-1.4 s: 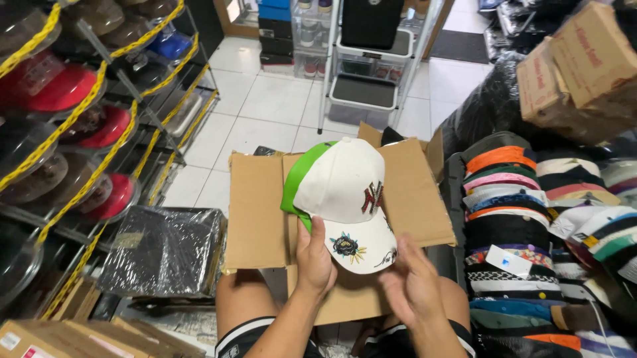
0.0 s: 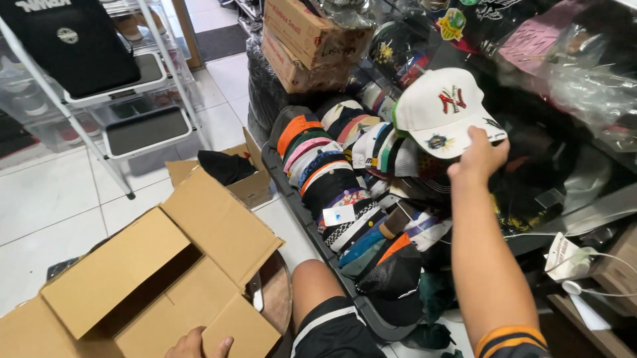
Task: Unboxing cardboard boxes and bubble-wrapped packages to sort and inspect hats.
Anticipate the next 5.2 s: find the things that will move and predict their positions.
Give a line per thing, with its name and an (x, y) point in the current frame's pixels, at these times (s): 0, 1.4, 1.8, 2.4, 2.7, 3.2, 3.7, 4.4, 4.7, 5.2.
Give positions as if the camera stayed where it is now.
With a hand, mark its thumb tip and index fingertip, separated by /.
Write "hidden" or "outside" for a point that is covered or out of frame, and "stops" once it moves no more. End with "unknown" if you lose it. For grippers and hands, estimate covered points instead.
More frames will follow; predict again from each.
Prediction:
white NY cap nested with a green cap: (445, 111) (421, 146) (437, 145) hidden hidden hidden hidden hidden hidden hidden
cardboard box with red and white labels: (159, 293) (157, 292) (173, 303) (182, 314) (174, 311) (168, 308) (167, 295) (160, 296) (164, 292) (176, 277)
left hand: (229, 339)/(203, 332) (225, 339)/(200, 336) (228, 331)/(199, 314) outside/(138, 347) (150, 352)/(125, 348) outside outside/(83, 352) outside/(81, 337) (217, 352)/(179, 312) (163, 342)/(96, 351)
right hand: (474, 132)/(492, 127) (453, 163)/(453, 167) (468, 153)/(467, 151) unknown

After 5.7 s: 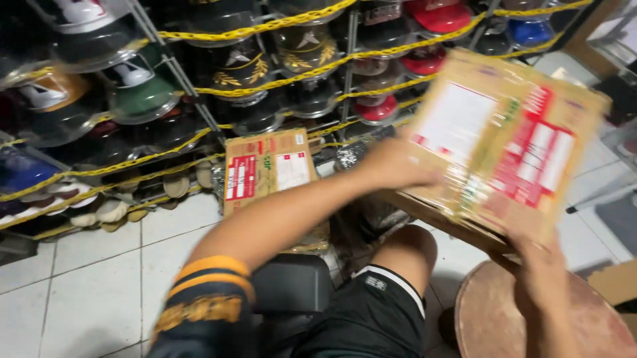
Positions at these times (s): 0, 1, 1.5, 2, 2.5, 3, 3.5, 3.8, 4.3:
cardboard box with red and white labels: (493, 149) (267, 151) (413, 220) stops
box wrapped in black plastic: (360, 159) (360, 159) (392, 163) (367, 176) (359, 163) (353, 159) (368, 139) (525, 165) (541, 300)
silver utility knife: outside outside outside (568, 346) (552, 345) (552, 346) (553, 351) outside outside
left hand: (437, 184)/(411, 149) (294, 168)/(274, 110) (439, 189)/(434, 175) (421, 199)/(421, 197) (394, 154)/(385, 154) (379, 149)/(374, 153) (411, 81)/(405, 80) (558, 173)/(558, 177) outside
right hand: (516, 237)/(515, 222) (398, 228)/(415, 207) outside (562, 350)/(588, 341) (546, 352)/(575, 344) (544, 355)/(572, 347) outside/(573, 354) outside outside

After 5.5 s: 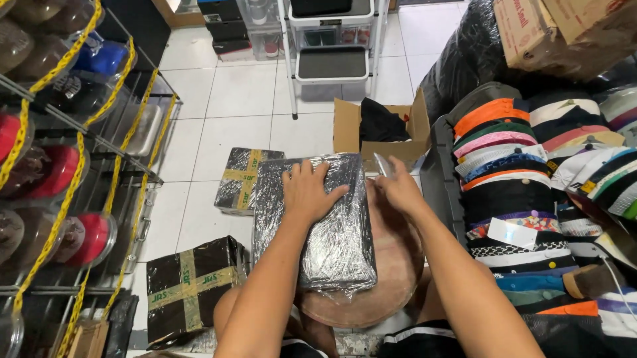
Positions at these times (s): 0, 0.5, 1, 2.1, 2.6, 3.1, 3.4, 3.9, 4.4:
silver utility knife: (383, 169) (376, 173) (375, 171) (371, 175) (373, 191) (378, 220) (384, 271) (415, 273) (398, 258)
left hand: (347, 188)/(325, 170) (349, 178)/(330, 154) (347, 177)/(329, 153) (345, 176)/(328, 153) (344, 173)/(328, 152) (344, 172)/(329, 150) (336, 170)/(332, 150) (347, 185)/(357, 176) (358, 191)/(356, 183)
right hand: (375, 179)/(389, 161) (380, 169)/(379, 159) (380, 168)/(376, 158) (372, 175)/(366, 163) (381, 193)/(376, 182) (384, 222)/(383, 216) (387, 275)/(378, 261) (424, 275)/(414, 253) (392, 260)/(398, 241)

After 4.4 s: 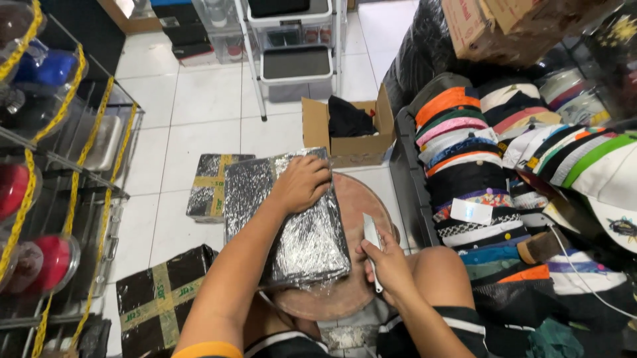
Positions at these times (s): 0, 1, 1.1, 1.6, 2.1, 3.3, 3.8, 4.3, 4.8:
silver utility knife: (372, 244) (359, 233) (360, 232) (358, 233) (352, 206) (361, 200) (369, 245) (357, 245) (378, 280)
left hand: (329, 184)/(328, 176) (338, 196)/(325, 189) (340, 201)/(327, 195) (330, 272)/(329, 230) (330, 290)/(330, 248) (340, 259)/(336, 255) (340, 232)/(331, 227) (341, 231)/(330, 228) (333, 220)/(325, 226)
right hand: (366, 245)/(371, 228) (341, 244)/(362, 217) (343, 245)/(363, 218) (344, 242)/(357, 224) (334, 215)/(355, 197) (356, 210)/(355, 192) (366, 251)/(365, 245) (361, 252)/(365, 243) (385, 286)/(386, 273)

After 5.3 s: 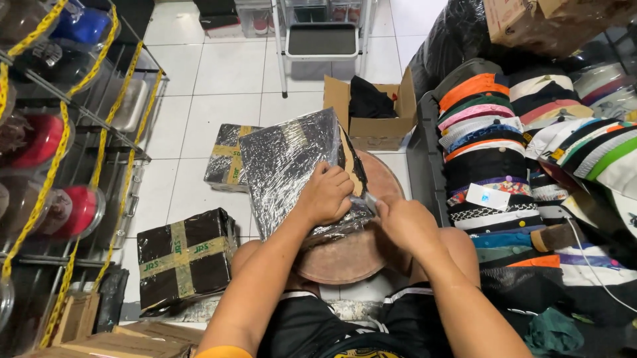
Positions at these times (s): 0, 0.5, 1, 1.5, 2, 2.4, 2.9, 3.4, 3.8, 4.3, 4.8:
box wrapped in black plastic: (302, 177) (302, 178) (303, 178) (303, 175) (303, 175) (293, 178) (288, 193) (292, 192) (290, 192) stops
silver utility knife: (371, 203) (396, 216) (383, 222) (374, 209) (381, 193) (376, 187) (379, 154) (364, 180) (361, 176) (361, 201) (359, 198)
left hand: (351, 193)/(346, 191) (349, 191)/(339, 193) (349, 185)/(340, 191) (343, 179)/(334, 191) (366, 221)/(358, 203) (352, 223)/(344, 215) (351, 197)/(341, 181) (348, 165)/(334, 172) (349, 166)/(335, 174) (339, 160)/(329, 168) (324, 154)/(322, 165)
right hand: (379, 201)/(387, 212) (402, 225)/(406, 224) (389, 226)/(394, 225) (384, 213)/(390, 221) (364, 202)/(385, 189) (359, 200)/(374, 191) (366, 161)/(372, 156) (368, 185)/(365, 180) (364, 186)/(363, 177) (365, 203)/(363, 197) (364, 204)/(361, 196)

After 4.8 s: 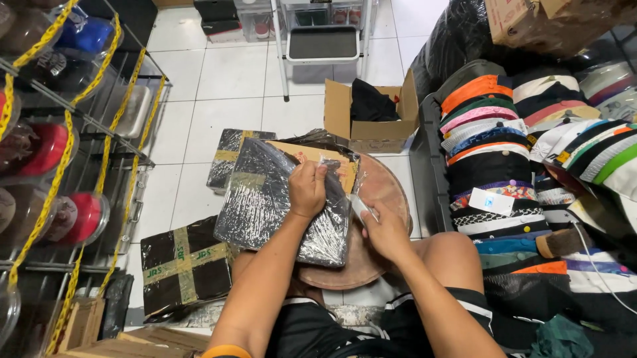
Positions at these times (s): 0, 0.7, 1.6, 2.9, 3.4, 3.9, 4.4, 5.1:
silver utility knife: (359, 209) (372, 186) (359, 181) (365, 236) (362, 258) (357, 209) stops
left hand: (324, 166)/(322, 176) (334, 213)/(346, 198) (335, 269)/(329, 250) (338, 214)/(333, 223) (316, 202)/(318, 215) (311, 242)/(314, 223) (302, 244)/(298, 245) (242, 170)/(230, 167)
right hand: (365, 215)/(362, 207) (358, 194)/(378, 184) (347, 187)/(363, 175) (368, 240)/(363, 229) (366, 256)/(363, 246) (336, 217)/(363, 198) (339, 219)/(364, 201) (343, 227)/(364, 205)

